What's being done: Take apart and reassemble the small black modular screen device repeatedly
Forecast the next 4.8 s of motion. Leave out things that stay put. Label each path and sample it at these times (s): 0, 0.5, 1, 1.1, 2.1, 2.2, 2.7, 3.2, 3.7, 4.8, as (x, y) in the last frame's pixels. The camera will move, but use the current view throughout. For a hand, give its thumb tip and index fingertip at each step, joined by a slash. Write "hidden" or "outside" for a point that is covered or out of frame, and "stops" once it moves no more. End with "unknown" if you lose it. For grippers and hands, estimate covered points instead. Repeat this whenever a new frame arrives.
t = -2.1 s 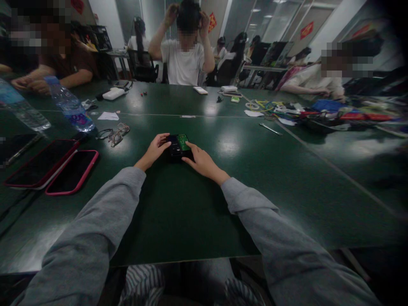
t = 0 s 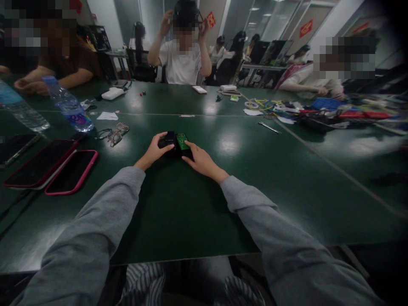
black plastic device shell: (170, 143) (169, 143) (169, 143) (169, 143) (169, 142) (169, 142) (169, 142) (171, 142) (163, 138) (166, 143)
black plastic device shell: (184, 149) (183, 149) (183, 149) (183, 149) (183, 149) (183, 149) (183, 148) (185, 148) (191, 145) (196, 148)
green circuit board with screen: (182, 142) (183, 142) (182, 142) (182, 142) (182, 141) (182, 141) (183, 141) (185, 142) (191, 140) (195, 145)
left hand: (172, 146)/(167, 133) (173, 146)/(167, 133) (172, 146)/(167, 133) (173, 146)/(168, 133) (172, 146)/(168, 133) (172, 146)/(168, 133) (172, 145)/(167, 133) (175, 151)/(172, 136) (163, 143)/(156, 131) (161, 147)/(159, 136)
right hand: (183, 157)/(184, 142) (182, 158)/(184, 141) (183, 157)/(184, 141) (183, 157)/(184, 141) (183, 157)/(183, 141) (183, 157)/(183, 141) (181, 158)/(184, 142) (183, 156)/(187, 143) (194, 151)/(195, 137) (203, 155)/(201, 141)

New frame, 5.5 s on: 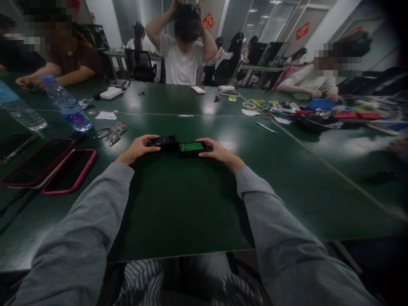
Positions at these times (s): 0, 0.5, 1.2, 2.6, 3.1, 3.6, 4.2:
black plastic device shell: (164, 143) (165, 144) (163, 141) (156, 135) (161, 138) (154, 131) (147, 134)
black plastic device shell: (193, 150) (195, 147) (195, 145) (197, 141) stops
green circuit board with screen: (192, 146) (194, 144) (194, 141) (196, 138) stops
left hand: (160, 150)/(159, 137) (159, 151)/(159, 138) (160, 148)/(158, 136) (156, 141)/(150, 131) (160, 146)/(155, 134) (153, 136)/(147, 128) (148, 141)/(141, 130)

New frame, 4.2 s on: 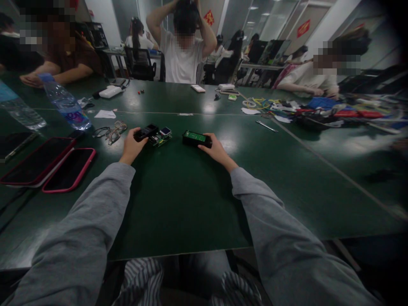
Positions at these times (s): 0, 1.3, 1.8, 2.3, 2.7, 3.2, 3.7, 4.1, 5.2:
black plastic device shell: (196, 140) (195, 140) (181, 149) (170, 150) (172, 150) (177, 140) (202, 134) (202, 136) (204, 137)
green circuit board with screen: (196, 136) (195, 136) (177, 147) (173, 147) (170, 147) (167, 146) (170, 149) (170, 149) (188, 136)
left hand: (147, 139)/(141, 129) (170, 144)/(175, 136) (162, 135)/(178, 140) (162, 135)/(178, 138) (163, 135)/(180, 138) (156, 135)/(176, 136) (157, 136)/(174, 138) (156, 136)/(174, 136) (181, 146)/(186, 141)
right hand: (199, 146)/(203, 136) (197, 147)/(203, 137) (188, 154)/(181, 142) (180, 155)/(174, 146) (167, 162)/(175, 143) (176, 156)/(184, 135) (201, 142)/(205, 131) (201, 138)/(202, 129) (186, 143)/(190, 133)

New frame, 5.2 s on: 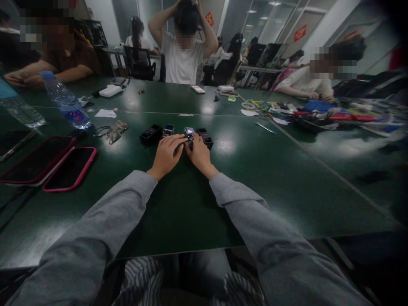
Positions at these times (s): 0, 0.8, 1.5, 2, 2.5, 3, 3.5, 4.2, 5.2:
left hand: (183, 147)/(188, 141) (154, 143)/(160, 133) (159, 144)/(162, 132) (164, 144)/(168, 137) (167, 147)/(171, 136) (150, 138)/(152, 131) (157, 140)/(156, 133) (160, 141)/(162, 133) (165, 144)/(167, 134)
right hand: (188, 144)/(191, 134) (189, 145)/(189, 135) (188, 144)/(188, 136) (188, 146)/(185, 140) (191, 144)/(184, 137) (190, 143)/(185, 138) (202, 142)/(202, 134) (204, 138)/(201, 134) (191, 147)/(186, 137)

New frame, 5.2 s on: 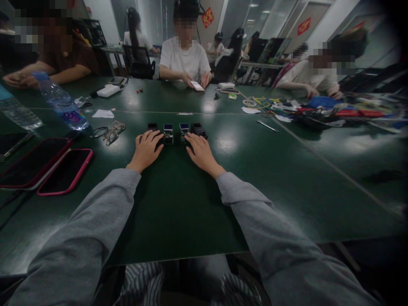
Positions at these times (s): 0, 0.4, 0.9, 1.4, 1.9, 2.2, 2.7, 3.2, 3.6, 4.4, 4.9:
left hand: (162, 145)/(165, 135) (161, 144)/(164, 137) (163, 146)/(167, 135) (163, 147)/(167, 136) (163, 147)/(167, 136) (163, 146)/(167, 137) (163, 147)/(168, 135) (163, 147)/(168, 137) (165, 146)/(168, 136) (151, 137)/(155, 134) (155, 138)/(157, 134)
right hand: (189, 148)/(184, 137) (190, 149)/(184, 137) (190, 149)/(183, 137) (190, 149)/(183, 137) (190, 149)/(184, 137) (190, 149)/(184, 137) (190, 149)/(185, 136) (190, 150)/(185, 137) (189, 150)/(187, 133) (198, 144)/(198, 133) (197, 145)/(198, 132)

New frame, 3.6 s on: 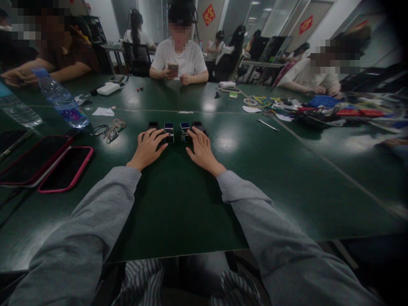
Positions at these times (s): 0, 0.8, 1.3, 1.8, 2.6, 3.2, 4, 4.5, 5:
left hand: (165, 144)/(169, 134) (152, 135)/(156, 132) (156, 136)/(158, 132) (141, 137)/(149, 127) (145, 142)/(144, 136) (144, 142)/(145, 136) (145, 142)/(146, 135) (160, 143)/(171, 134) (164, 147)/(175, 136)
right hand: (190, 148)/(187, 132) (198, 143)/(199, 131) (198, 143)/(199, 131) (214, 138)/(218, 121) (212, 141)/(212, 136) (212, 141)/(212, 137) (193, 146)/(189, 134) (193, 146)/(189, 134) (192, 149)/(188, 134)

